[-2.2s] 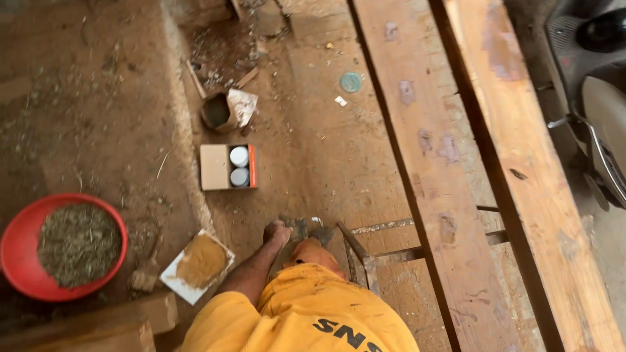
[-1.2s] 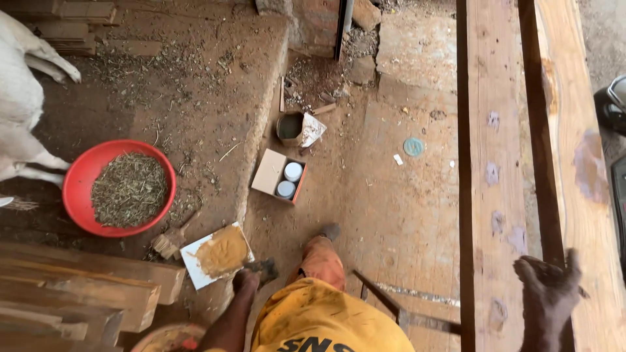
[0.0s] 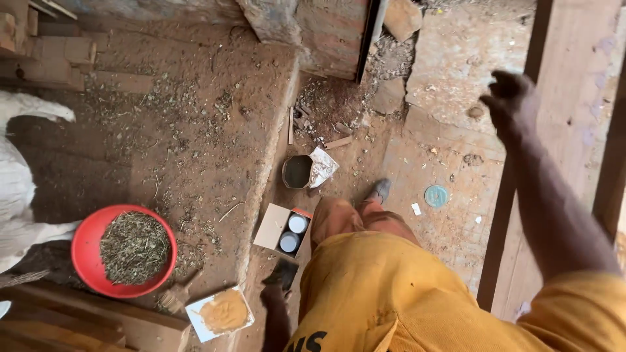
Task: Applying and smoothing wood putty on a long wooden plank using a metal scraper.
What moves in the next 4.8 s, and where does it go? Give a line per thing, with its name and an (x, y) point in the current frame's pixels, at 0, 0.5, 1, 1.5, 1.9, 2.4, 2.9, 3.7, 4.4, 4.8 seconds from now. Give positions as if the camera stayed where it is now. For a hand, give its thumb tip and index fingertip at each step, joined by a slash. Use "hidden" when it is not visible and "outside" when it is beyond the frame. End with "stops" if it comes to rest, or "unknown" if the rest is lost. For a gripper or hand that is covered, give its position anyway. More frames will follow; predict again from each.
dark metal scraper blade: (284, 274) (282, 219) (270, 179) (289, 167) (327, 129) (498, 325) outside outside outside outside
blue-grey metal scraper blade: (286, 271) (285, 217) (275, 177) (293, 167) (332, 130) (516, 303) outside outside outside outside
left hand: (276, 276)/(275, 283) (279, 224)/(279, 231) (267, 186)/(267, 190) (285, 161)/(280, 162) (323, 133)/(319, 133) (489, 307)/(492, 306) outside outside outside outside
right hand: (481, 94)/(496, 71) (466, 44)/(462, 42) (434, 163)/(435, 161) (424, 163)/(427, 159) (435, 216)/(437, 213) outside/(487, 343) outside outside outside outside

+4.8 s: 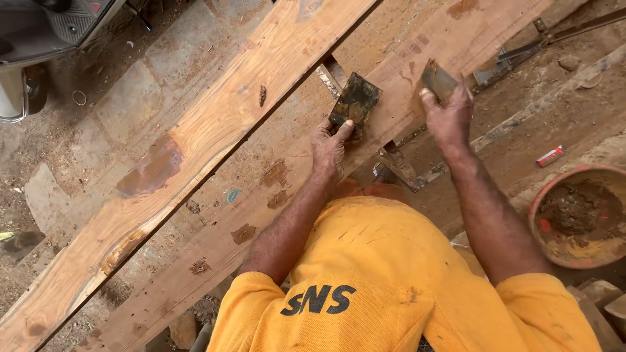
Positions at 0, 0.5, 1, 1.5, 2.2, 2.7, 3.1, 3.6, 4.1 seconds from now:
dark metal scraper blade: (356, 102) (346, 103) (382, 112) (512, 56) (471, 59) (418, 92) (415, 90) (416, 90) (452, 62)
blue-grey metal scraper blade: (438, 82) (432, 76) (430, 61) (435, 62) (428, 58) (430, 53) (432, 54) (443, 46) (435, 50)
left hand: (350, 122)/(349, 118) (339, 123)/(339, 120) (371, 129)/(370, 126) (443, 129)/(429, 104) (445, 114)/(445, 86) (449, 121)/(448, 99) (458, 118)/(453, 99) (455, 112)/(451, 90) (445, 107)/(447, 81)
right hand: (419, 100)/(455, 87) (434, 67)/(462, 58) (432, 74)/(468, 36) (484, 76)/(483, 67) (482, 76)/(484, 44) (409, 107)/(422, 82) (410, 88)/(426, 82) (414, 86)/(426, 78) (442, 79)/(465, 40)

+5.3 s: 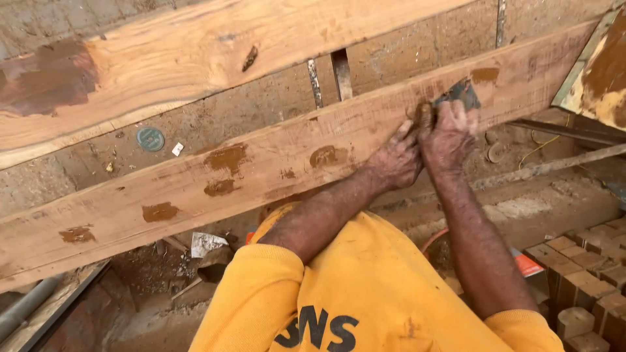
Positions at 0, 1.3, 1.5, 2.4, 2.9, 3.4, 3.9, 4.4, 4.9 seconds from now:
dark metal scraper blade: (426, 115) (436, 103) (476, 63) (457, 84) (467, 93) (463, 113) (443, 138) (458, 103) (497, 64)
blue-grey metal scraper blade: (456, 99) (453, 88) (450, 93) (444, 103) (455, 94) (455, 95) (455, 103) (458, 89) (463, 84)
right hand: (441, 89)/(455, 94) (453, 91)/(473, 92) (450, 89)/(467, 88) (453, 79)/(462, 92) (447, 108)/(464, 105) (455, 98)/(469, 106) (446, 123)/(474, 112) (447, 108)/(463, 111) (480, 79)/(507, 72)

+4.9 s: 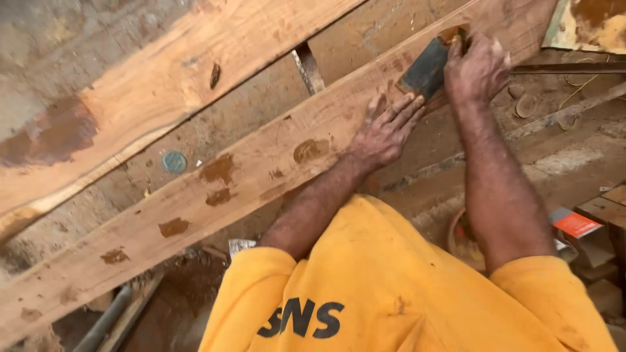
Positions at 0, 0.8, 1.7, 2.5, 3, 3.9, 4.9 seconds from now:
dark metal scraper blade: (463, 42) (448, 150) (452, 142) (403, 124) (391, 115) (390, 140) (425, 75)
blue-grey metal scraper blade: (426, 70) (420, 77) (406, 100) (404, 102) (402, 92) (406, 108) (400, 102)
left hand: (403, 143)/(420, 123) (422, 110)/(423, 75) (393, 108)/(380, 103) (397, 158)/(403, 138) (398, 158)/(403, 135) (401, 160)/(407, 135) (401, 164)/(405, 143)
right hand: (448, 60)/(476, 47) (444, 153)/(446, 155) (439, 149)/(451, 125) (392, 119)/(412, 115) (387, 98)/(407, 98) (386, 99)/(403, 93) (408, 95)/(425, 96)

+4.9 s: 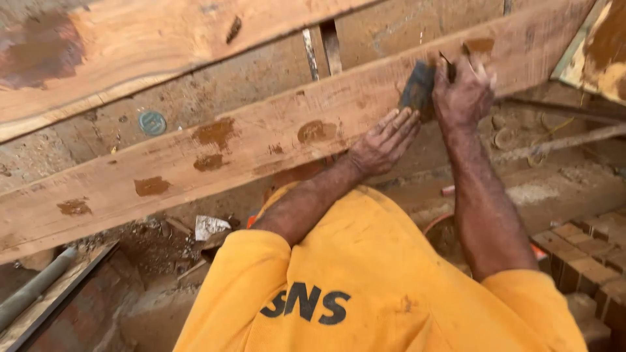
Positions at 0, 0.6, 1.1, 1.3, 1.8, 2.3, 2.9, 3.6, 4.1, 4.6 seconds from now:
dark metal scraper blade: (448, 66) (442, 96) (421, 79) (404, 104) (429, 97) (470, 130) (472, 142) (454, 150) (436, 148) (434, 147)
blue-grey metal scraper blade: (419, 89) (421, 87) (415, 85) (424, 86) (419, 92) (426, 90) (433, 90) (423, 85) (424, 88) hidden
left hand: (406, 153)/(414, 132) (404, 150)/(416, 128) (402, 153)/(411, 130) (406, 146)/(416, 124) (402, 156)/(414, 134) (429, 127)/(424, 98) (431, 133)/(431, 87) (422, 123)/(422, 90) (425, 125)/(426, 72) (427, 135)/(442, 65)
right hand: (427, 84)/(442, 89) (429, 96)/(442, 100) (407, 75)/(423, 76) (408, 79)/(424, 79) (437, 73)/(451, 78) (454, 120)/(479, 122) (485, 136)/(474, 135) (481, 138)/(460, 132) (448, 140)/(432, 137) (438, 144)/(426, 141)

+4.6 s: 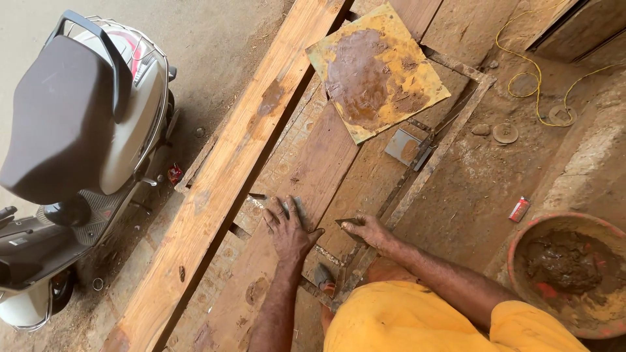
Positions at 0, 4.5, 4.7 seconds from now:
dark metal scraper blade: (351, 228) (304, 204) (307, 205)
right hand: (345, 226)/(348, 227) (306, 207)/(297, 198) (305, 201)/(300, 195)

